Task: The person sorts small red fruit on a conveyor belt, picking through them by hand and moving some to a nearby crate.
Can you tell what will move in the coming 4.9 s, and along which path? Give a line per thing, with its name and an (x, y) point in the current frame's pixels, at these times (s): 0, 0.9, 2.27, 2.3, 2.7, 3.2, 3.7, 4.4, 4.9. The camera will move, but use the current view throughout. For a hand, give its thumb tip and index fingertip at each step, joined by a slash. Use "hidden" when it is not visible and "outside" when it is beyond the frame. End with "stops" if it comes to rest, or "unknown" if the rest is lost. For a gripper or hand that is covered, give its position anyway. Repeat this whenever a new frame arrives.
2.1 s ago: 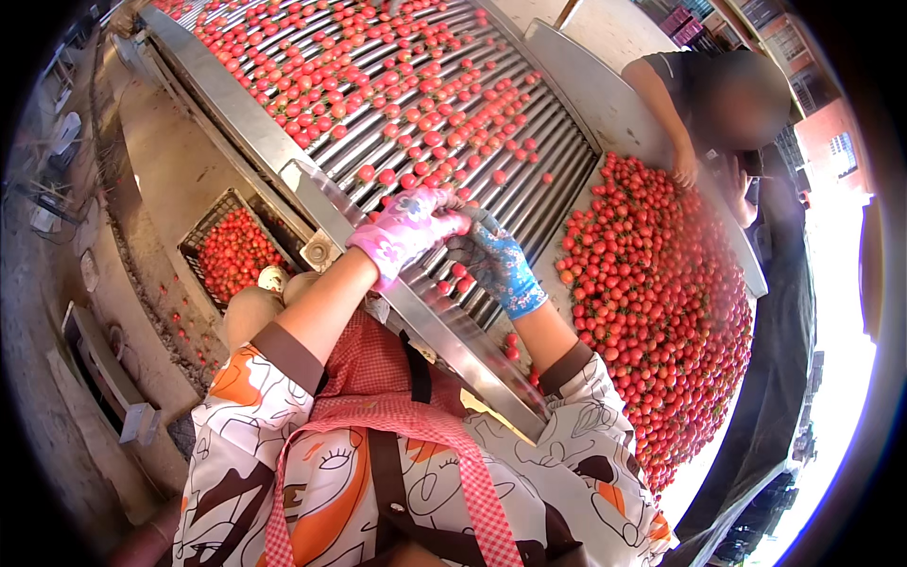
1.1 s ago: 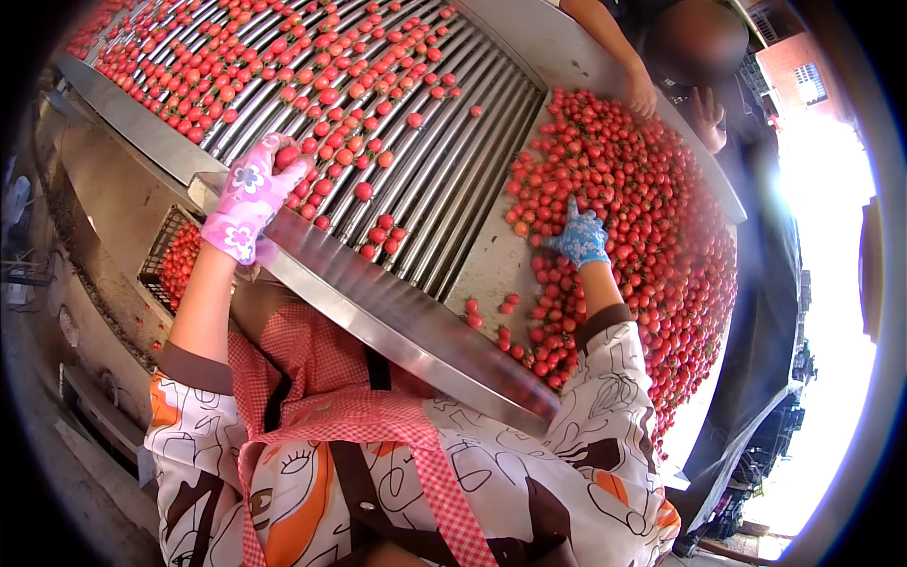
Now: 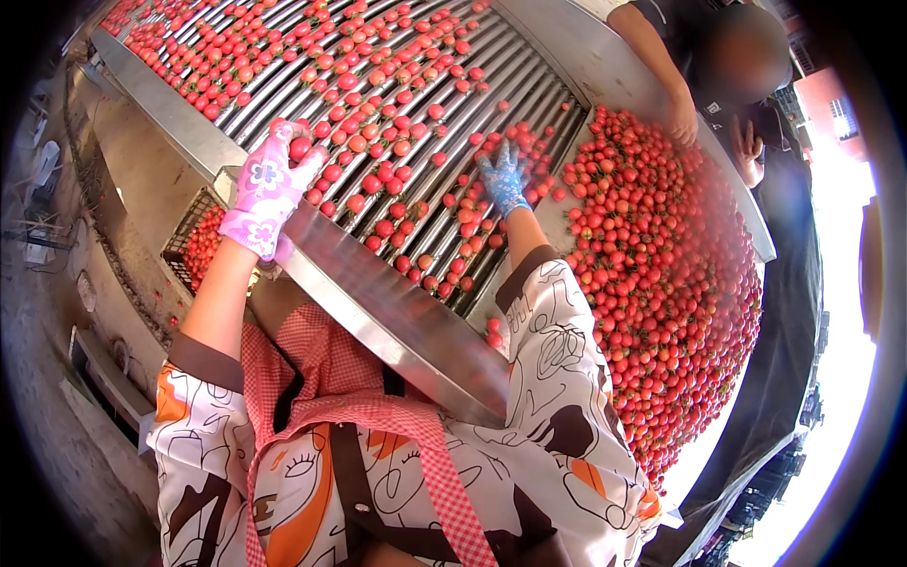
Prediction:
handful of small red tomatoes: (299, 147) (323, 169) (331, 183) (333, 182) (350, 193) (374, 204) (377, 215) (378, 212) (393, 221)
left hand: (319, 151)/(305, 140) (338, 173)/(323, 163) (318, 150)/(341, 151) (320, 150)/(343, 151) (340, 158)/(365, 159) (374, 175)/(393, 173) (370, 178)/(391, 185) (358, 179)/(386, 182) (370, 189)/(398, 193)
right hand: (475, 158)/(504, 138) (427, 138)/(420, 113) (527, 182)/(529, 173) (528, 179)/(530, 171) (516, 188)/(520, 180) (449, 209)/(441, 197) (397, 202)/(393, 171) (475, 134)/(474, 120) (506, 129)/(523, 126)

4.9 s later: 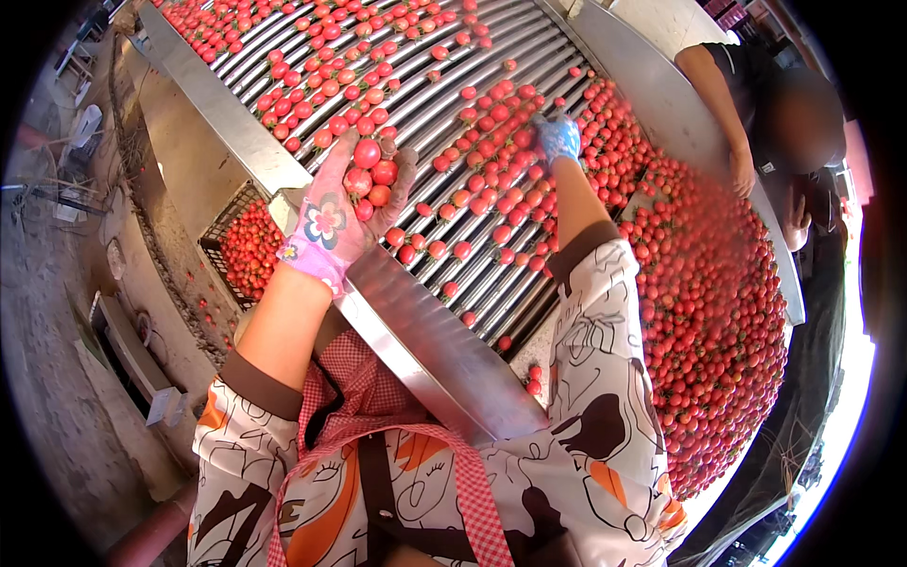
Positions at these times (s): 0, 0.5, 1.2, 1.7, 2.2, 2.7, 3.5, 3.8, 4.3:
handful of small red tomatoes: (370, 176) (380, 175) (365, 175) (373, 180) (379, 187) (373, 176) (368, 176) (362, 172) (225, 260)
left hand: (349, 132)/(383, 143) (356, 133)/(395, 144) (344, 145)/(378, 142) (341, 151)/(386, 146) (350, 153)/(393, 149) (339, 141)/(379, 144) (332, 142)/(373, 141) (329, 141)/(365, 138) (199, 248)/(220, 234)
right hand: (533, 117)/(552, 119) (427, 214)/(423, 196) (367, 175)/(387, 132) (552, 138)/(571, 128) (469, 290)/(476, 250) (542, 238)/(558, 214) (405, 176)/(423, 133) (436, 281)/(433, 245) (482, 273)/(493, 231)

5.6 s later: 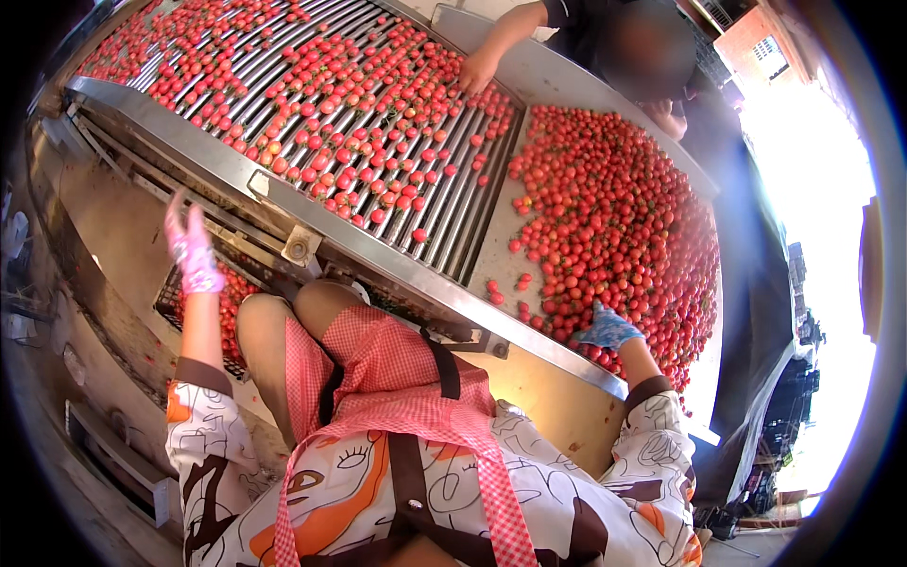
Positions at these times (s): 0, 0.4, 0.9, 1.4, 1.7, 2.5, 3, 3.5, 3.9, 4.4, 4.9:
left hand: (196, 205)/(182, 189) (360, 176)/(354, 161) (340, 183)/(337, 173) (361, 192)/(357, 157) (380, 192)/(383, 177) (335, 173)/(334, 162) (342, 171)/(346, 161) (336, 175)/(339, 166) (366, 191)/(380, 158) (374, 193)/(381, 166) (381, 186)/(387, 165)
right hand: (575, 341)/(599, 302) (507, 298)/(515, 271) (397, 136)/(396, 117) (370, 167)/(374, 160) (393, 200)/(381, 185) (518, 256)/(540, 227) (502, 183)/(505, 169) (441, 228)/(440, 207) (406, 194)/(399, 193) (413, 240)/(417, 204) (452, 166)/(473, 152)

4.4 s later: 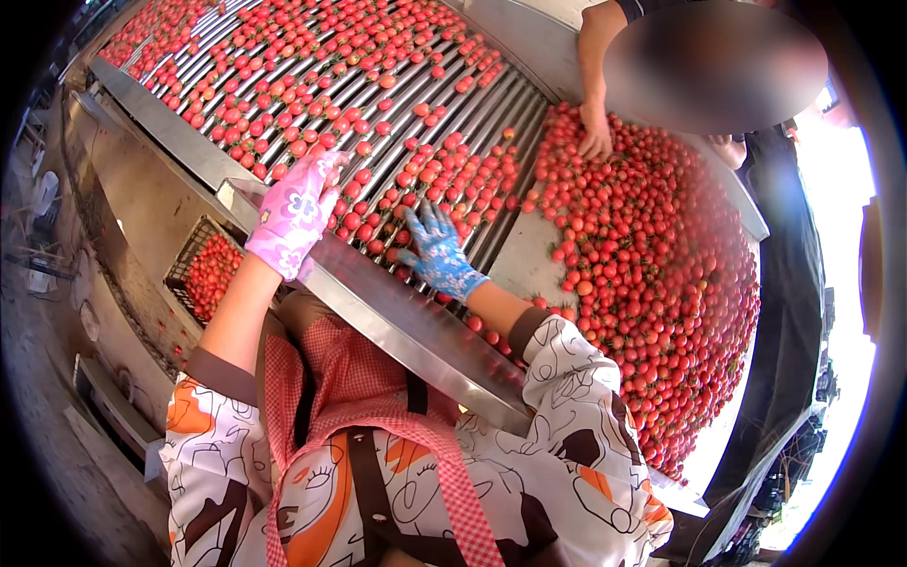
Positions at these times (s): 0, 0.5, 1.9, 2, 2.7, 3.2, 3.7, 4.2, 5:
handful of small red tomatoes: (332, 177) (340, 176) (367, 203) (372, 203) (383, 207) (389, 217) (409, 226) (429, 247) (248, 350)
left hand: (333, 192)/(341, 158) (343, 184)/(351, 158) (376, 176)/(379, 171) (374, 171)/(386, 175) (374, 173)/(396, 171) (383, 190)/(400, 188) (407, 200)/(423, 200) (437, 199)/(451, 215) (231, 344)/(239, 347)
right hand: (398, 253)/(407, 209) (462, 168)/(492, 153) (435, 202)/(440, 187) (410, 208)/(412, 186) (472, 154)/(494, 132) (503, 149)/(505, 142) (507, 163)/(508, 154) (449, 239)/(452, 224) (615, 297)/(637, 254)

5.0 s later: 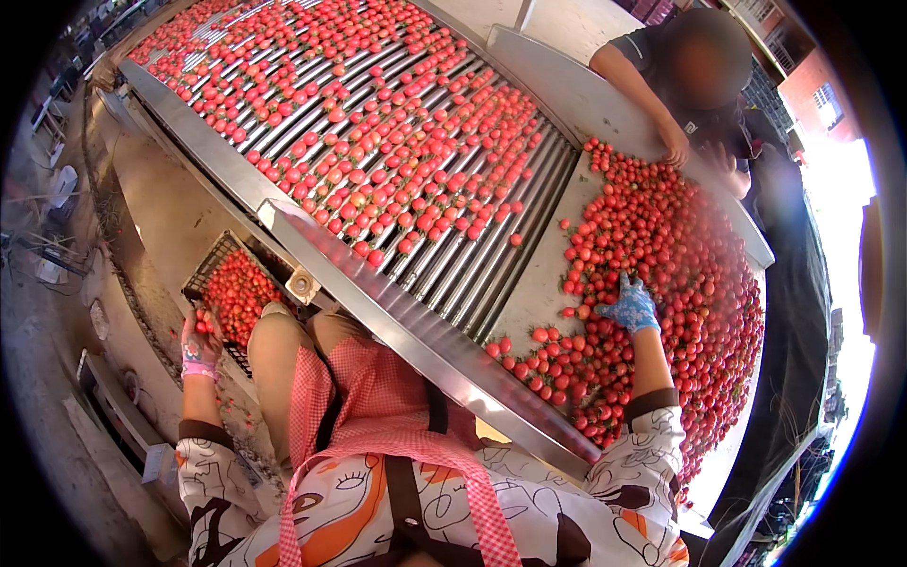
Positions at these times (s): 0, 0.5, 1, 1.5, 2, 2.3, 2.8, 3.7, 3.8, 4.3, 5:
small red tomato: hidden hidden hidden hidden hidden hidden hidden (503, 275) (525, 292) hidden hidden
left hand: (190, 312)/(196, 316) (152, 310)/(159, 313) (327, 229)/(317, 193) (385, 236)/(387, 229) (401, 258)/(412, 245) (411, 260)/(420, 247) (420, 269)/(428, 256) (506, 299)/(495, 248) (520, 311)/(518, 267) (424, 288)/(425, 270) (292, 187)/(276, 168)
right hand: (599, 317)/(626, 271) (511, 245)/(520, 219) (524, 297)/(541, 266) (527, 163)/(531, 150) (534, 142)/(533, 123) (534, 142)/(537, 129) (517, 124)/(517, 119) (517, 244)/(485, 249) (544, 262)/(506, 268) (585, 320)/(561, 293) (621, 364)/(617, 349)

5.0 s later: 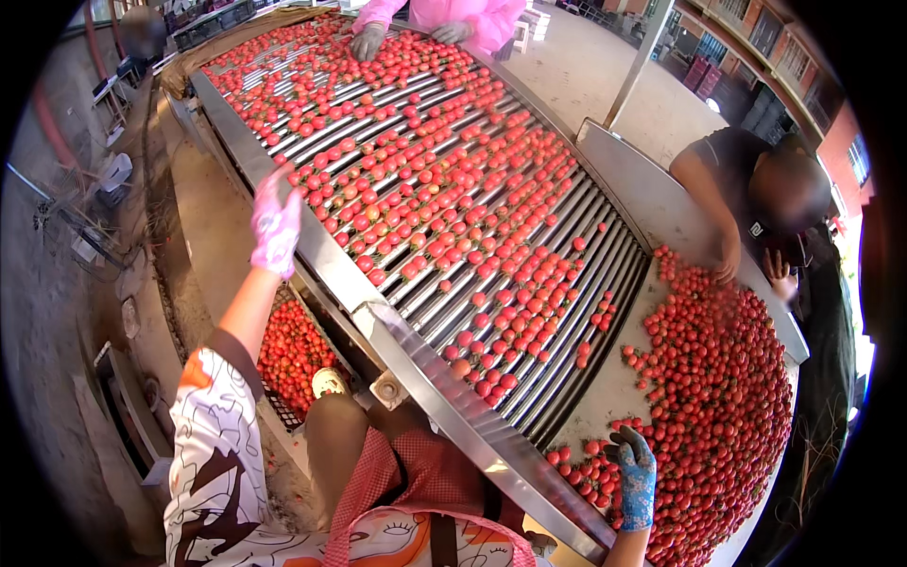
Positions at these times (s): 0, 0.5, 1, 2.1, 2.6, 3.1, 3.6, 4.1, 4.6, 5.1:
left hand: (290, 196)/(278, 174) (414, 140)/(405, 133) (341, 157)/(343, 147) (441, 325)/(452, 305) (458, 359)/(457, 335) (451, 354)/(449, 334) (444, 351)/(443, 330) (449, 336)/(443, 323) (448, 336)/(443, 325) (437, 336)/(438, 312)
right hand: (622, 444)/(621, 427) (636, 450)/(637, 438) (610, 444)/(616, 427) (554, 440)/(553, 429) (570, 486)/(598, 457) (536, 439)/(554, 415) (474, 389)/(467, 376) (562, 352)/(562, 345) (532, 343)/(532, 335) (455, 328)/(463, 315)

